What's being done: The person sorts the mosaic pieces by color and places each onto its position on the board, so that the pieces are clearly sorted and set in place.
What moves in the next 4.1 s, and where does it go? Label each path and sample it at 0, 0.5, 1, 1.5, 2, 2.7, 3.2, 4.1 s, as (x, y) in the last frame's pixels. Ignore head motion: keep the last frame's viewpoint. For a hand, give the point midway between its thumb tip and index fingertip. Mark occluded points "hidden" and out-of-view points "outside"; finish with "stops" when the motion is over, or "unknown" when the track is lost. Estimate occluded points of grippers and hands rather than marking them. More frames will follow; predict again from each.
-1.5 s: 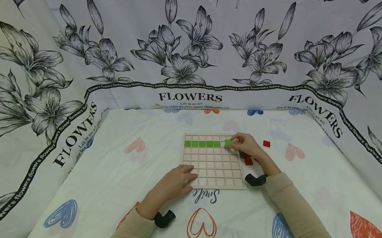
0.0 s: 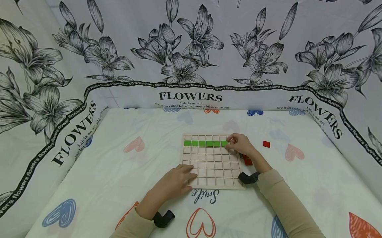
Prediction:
right hand: (223, 145) (222, 145) (223, 145) (227, 144) (234, 144) (246, 144) (252, 143) (262, 143)

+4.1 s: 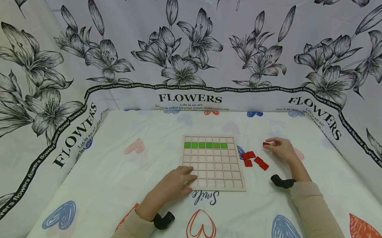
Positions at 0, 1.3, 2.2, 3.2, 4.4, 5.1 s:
red square tile: (266, 144) (266, 145) (265, 145) (257, 145) (244, 148) (236, 149)
right hand: (262, 144) (265, 146) (264, 146) (256, 147) (243, 149) (234, 151)

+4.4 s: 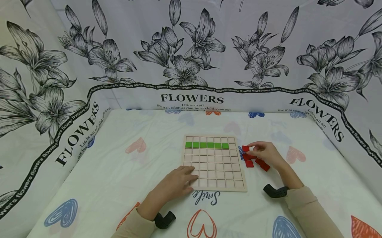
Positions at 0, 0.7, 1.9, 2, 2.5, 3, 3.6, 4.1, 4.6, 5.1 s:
red square tile: (246, 149) (238, 150) (223, 150) (221, 150) (217, 150) (213, 151) (207, 151) (204, 151) (200, 150) (196, 151)
right hand: (244, 150) (236, 151) (221, 151) (220, 151) (215, 151) (211, 152) (205, 152) (201, 152) (197, 152) (194, 152)

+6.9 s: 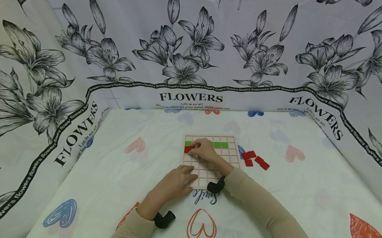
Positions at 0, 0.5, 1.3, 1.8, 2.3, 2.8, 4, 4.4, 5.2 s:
right hand: (184, 150) (184, 151) (184, 151) (187, 151) (191, 153) (195, 154) (205, 158) (211, 159) (225, 160)

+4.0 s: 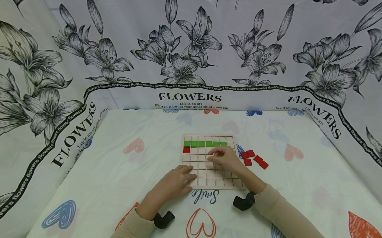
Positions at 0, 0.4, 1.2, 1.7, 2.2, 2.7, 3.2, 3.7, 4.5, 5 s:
right hand: (204, 157) (210, 158) (224, 160) (235, 160) (242, 160) (250, 160) (255, 161) (260, 163) (261, 166) (262, 166)

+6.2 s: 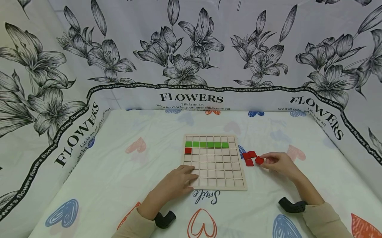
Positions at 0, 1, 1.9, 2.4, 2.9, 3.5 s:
red square tile: (260, 161) (253, 159) (247, 157) (242, 156) (238, 155) (233, 155)
right hand: (257, 162) (250, 161) (244, 159) (240, 158) (236, 157) (231, 157)

